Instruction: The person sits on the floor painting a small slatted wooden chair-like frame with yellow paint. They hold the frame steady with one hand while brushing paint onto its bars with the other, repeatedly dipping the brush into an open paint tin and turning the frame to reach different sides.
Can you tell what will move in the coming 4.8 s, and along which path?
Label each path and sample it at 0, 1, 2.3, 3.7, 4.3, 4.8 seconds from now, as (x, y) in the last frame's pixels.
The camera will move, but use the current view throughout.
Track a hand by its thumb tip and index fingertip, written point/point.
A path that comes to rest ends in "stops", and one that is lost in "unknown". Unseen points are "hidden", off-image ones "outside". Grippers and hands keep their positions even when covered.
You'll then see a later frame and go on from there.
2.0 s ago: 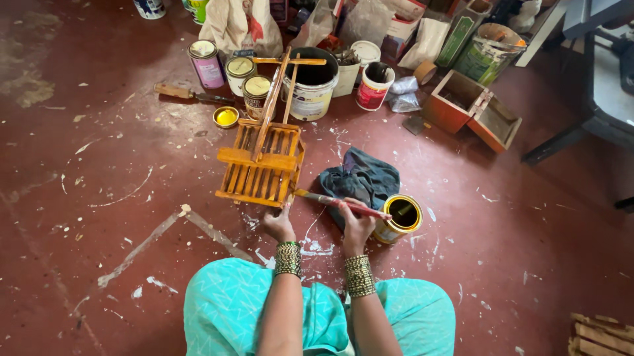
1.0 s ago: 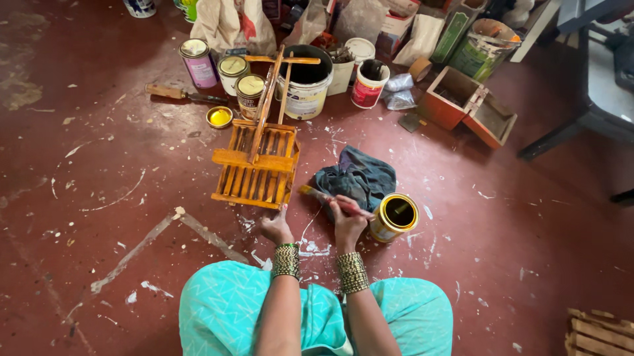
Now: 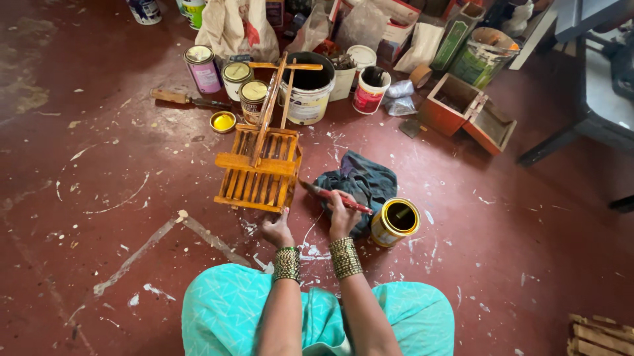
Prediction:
red-handled paintbrush: (335, 197) (337, 215) (344, 222) (341, 209) (338, 199) (346, 196)
left hand: (286, 199)/(274, 201) (286, 198)/(278, 201) (295, 198)/(283, 209) (213, 196)/(191, 183) (220, 202)/(201, 188) (220, 202)/(200, 189)
right hand: (336, 187)/(336, 186) (337, 205)/(336, 205) (348, 214)/(346, 213) (346, 203)/(345, 197) (335, 194)/(336, 190) (349, 186)/(348, 184)

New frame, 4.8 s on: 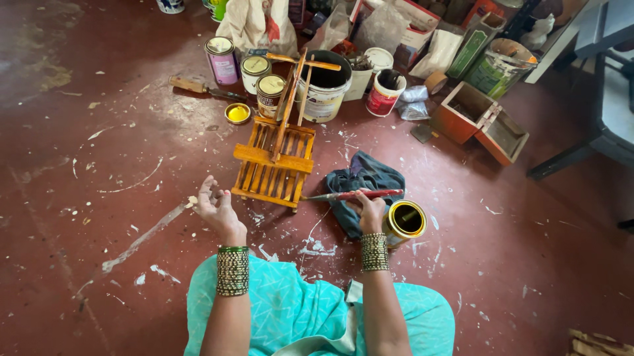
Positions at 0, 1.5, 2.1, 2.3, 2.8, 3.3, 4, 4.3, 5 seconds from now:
red-handled paintbrush: (353, 195) (301, 243) (306, 237) (313, 229) (327, 212) (323, 216) (331, 213) (331, 215) (347, 212)
right hand: (357, 186)/(356, 184) (298, 254)/(292, 243) (305, 248)/(298, 237) (313, 239)/(307, 232) (321, 209)/(330, 203) (320, 215)/(326, 210) (326, 209)/(333, 206) (324, 210)/(332, 207) (345, 210)/(350, 207)

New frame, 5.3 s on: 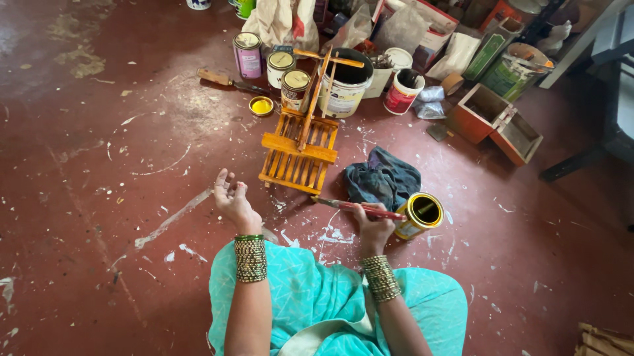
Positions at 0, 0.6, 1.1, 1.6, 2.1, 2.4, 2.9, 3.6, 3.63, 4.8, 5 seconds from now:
red-handled paintbrush: (358, 208) (367, 205) (356, 202) (345, 201) (353, 196) (344, 199) (345, 199) (350, 200) (350, 200) (355, 201) (356, 195)
left hand: (243, 183)/(224, 169) (243, 183)/(223, 169) (240, 183)/(221, 168) (241, 183)/(222, 168) (233, 184)/(215, 169) stops
right hand: (357, 205)/(363, 204) (370, 203)/(374, 202) (354, 199)/(359, 196) (341, 197)/(348, 193) (352, 195)/(358, 192) (341, 196)/(348, 194) (346, 192)/(350, 193) (355, 193)/(357, 195) (354, 193)/(356, 195) (361, 194)/(362, 192) (363, 191)/(366, 189)

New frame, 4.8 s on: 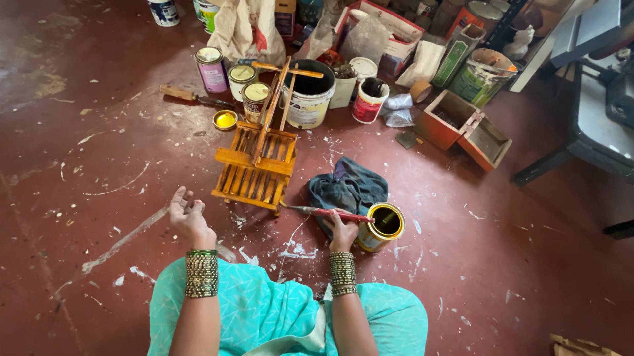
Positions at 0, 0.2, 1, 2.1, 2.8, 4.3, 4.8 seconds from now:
red-handled paintbrush: (327, 213) (329, 207) (341, 194) (340, 168) (344, 164) (329, 169) (331, 162)
left hand: (200, 198)/(181, 183) (200, 199)/(181, 184) (202, 199)/(184, 185) (217, 199)/(201, 186) (225, 199)/(209, 187) (227, 198)/(211, 187) (230, 197)/(214, 185)
right hand: (333, 206)/(334, 203) (335, 202)/(338, 200) (343, 188)/(347, 187) (351, 167)/(352, 164) (347, 162)/(350, 159) (328, 174)/(331, 168) (330, 168)/(332, 161)

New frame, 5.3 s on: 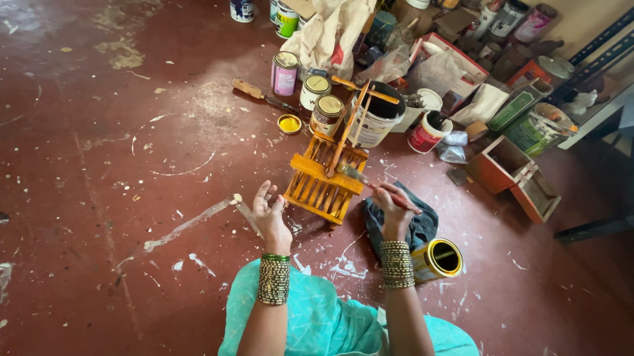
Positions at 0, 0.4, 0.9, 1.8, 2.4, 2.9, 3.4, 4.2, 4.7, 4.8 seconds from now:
red-handled paintbrush: (378, 189) (372, 173) (313, 173) (288, 160) (309, 171) (315, 168) (331, 164) (334, 171) (342, 149) (339, 135)
right hand: (382, 190)/(384, 186) (371, 178)/(375, 168) (305, 190)/(305, 182) (283, 168)/(285, 162) (308, 183)/(305, 171) (316, 176)/(313, 165) (328, 168)/(333, 159) (331, 177)/(333, 167) (335, 142)/(341, 138) (333, 131)/(339, 130)

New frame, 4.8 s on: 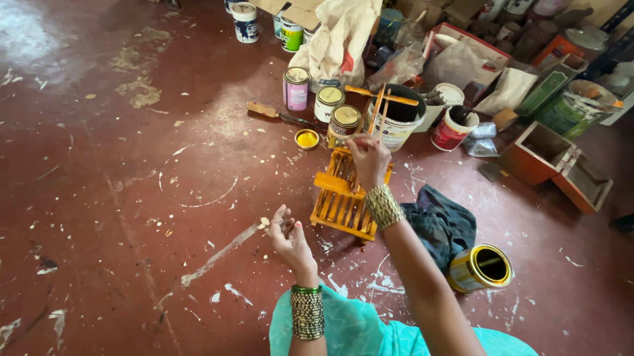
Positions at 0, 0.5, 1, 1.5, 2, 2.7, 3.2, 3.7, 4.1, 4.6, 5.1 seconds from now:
red-handled paintbrush: (357, 144) (352, 136) (377, 159) (421, 175) (374, 209) (375, 220) (374, 222) (370, 223) (384, 231) (514, 257) (508, 271)
left hand: (299, 222)/(284, 207) (304, 223)/(287, 206) (296, 221)/(278, 206) (291, 217)/(275, 203) (287, 218)/(270, 203) (289, 218)/(271, 203) (290, 217)/(273, 203) (290, 216)/(273, 202) (289, 216)/(272, 202) (284, 214)/(267, 200) (272, 213)/(258, 199)
right hand: (350, 141)/(356, 139) (341, 133)/(349, 133) (368, 156)/(372, 152) (421, 174)/(426, 169) (370, 207)/(376, 203) (373, 225)/(377, 220) (372, 230)/(376, 223) (368, 232)/(372, 224) (381, 237)/(387, 229) (510, 258)/(520, 253) (506, 267)/(512, 266)

